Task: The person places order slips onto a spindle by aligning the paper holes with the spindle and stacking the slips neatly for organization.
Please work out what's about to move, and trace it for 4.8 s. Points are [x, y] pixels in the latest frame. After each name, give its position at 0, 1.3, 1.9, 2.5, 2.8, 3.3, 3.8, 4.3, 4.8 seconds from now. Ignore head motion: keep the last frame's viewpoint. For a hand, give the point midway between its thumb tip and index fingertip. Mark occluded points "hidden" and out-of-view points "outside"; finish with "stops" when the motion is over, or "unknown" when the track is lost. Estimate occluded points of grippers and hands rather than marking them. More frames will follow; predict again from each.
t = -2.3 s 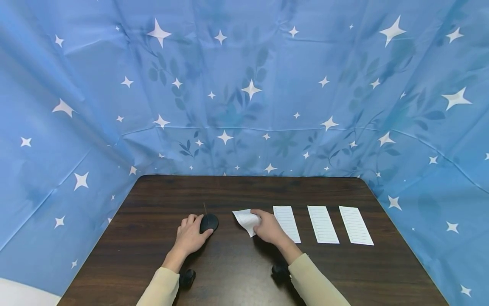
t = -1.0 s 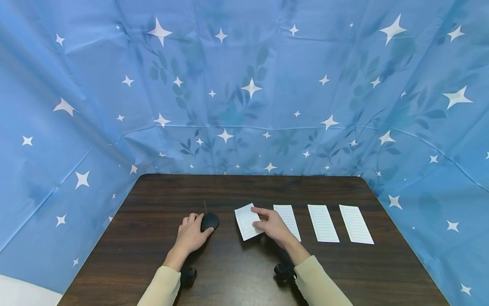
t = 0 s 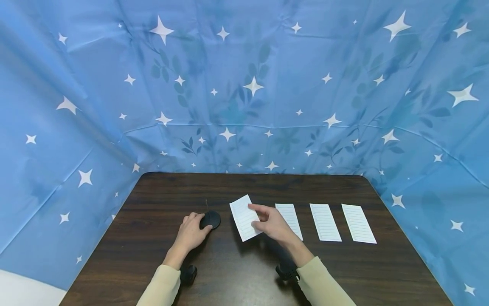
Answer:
white lined order slip: [245, 218] [236, 213] [230, 211] [227, 214] [225, 210] stops
left hand: [211, 221] [209, 217] [205, 202] [213, 196] [213, 196] [208, 194] [208, 196] stops
right hand: [253, 216] [245, 211] [240, 209] [236, 211] [236, 210] [238, 208] [240, 209] [240, 210] [239, 213]

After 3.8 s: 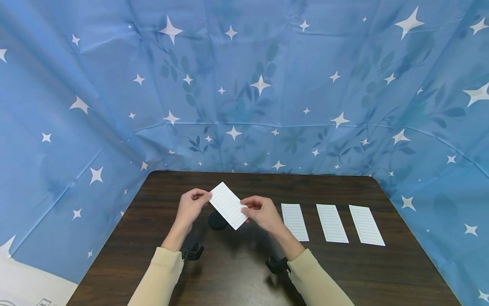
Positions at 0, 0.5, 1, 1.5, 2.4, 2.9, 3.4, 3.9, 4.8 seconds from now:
white lined order slip: [228, 206] [229, 207] [229, 208] [229, 214] [230, 223] [231, 225] stops
left hand: [214, 195] [215, 195] [215, 198] [216, 204] [218, 214] [218, 217] stops
right hand: [246, 208] [246, 209] [245, 212] [244, 217] [245, 226] [246, 228] [246, 229] [249, 228] [269, 224]

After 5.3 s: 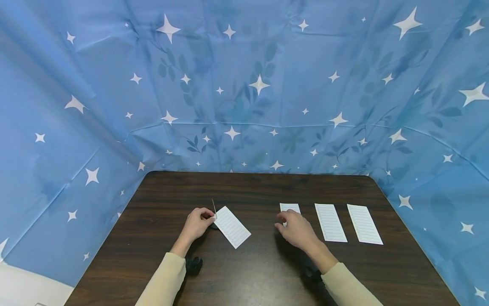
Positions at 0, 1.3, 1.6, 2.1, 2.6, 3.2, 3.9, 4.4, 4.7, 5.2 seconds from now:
white lined order slip: [291, 211] [291, 211] [291, 211] [291, 222] [287, 222] [286, 221] [282, 219] [275, 218] [271, 217] [267, 215]
right hand: [280, 223] [300, 225] [300, 227] [299, 228] [296, 224] [294, 222] [288, 216] [281, 215] [278, 215] [273, 213]

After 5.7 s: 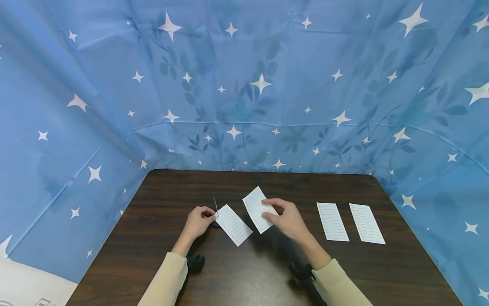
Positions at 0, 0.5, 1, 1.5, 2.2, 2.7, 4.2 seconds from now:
white lined order slip: [233, 225] [238, 237] stops
white lined order slip: [260, 209] [254, 209] [248, 208] [241, 208] [235, 206] [230, 203] [230, 204]
left hand: [218, 217] [216, 211] [213, 203] [216, 194] [221, 194] [216, 190] [215, 193]
right hand: [266, 210] [261, 209] [255, 209] [248, 208] [242, 207] stops

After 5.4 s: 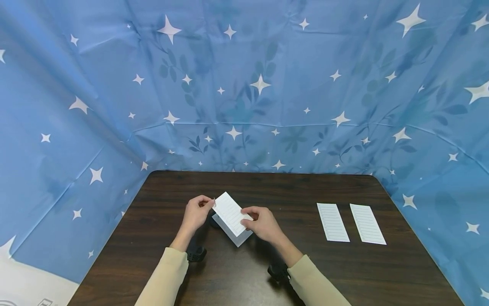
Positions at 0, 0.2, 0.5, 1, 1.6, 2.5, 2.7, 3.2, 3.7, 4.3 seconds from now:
white lined order slip: [231, 213] [231, 215] [232, 217] [232, 220] [232, 222] [232, 226] stops
left hand: [217, 202] [217, 205] [217, 206] [217, 209] [219, 211] stops
right hand: [244, 218] [244, 219] [245, 221] [244, 223] [244, 226] [246, 228] [246, 229] [247, 229] [251, 230] [252, 230]

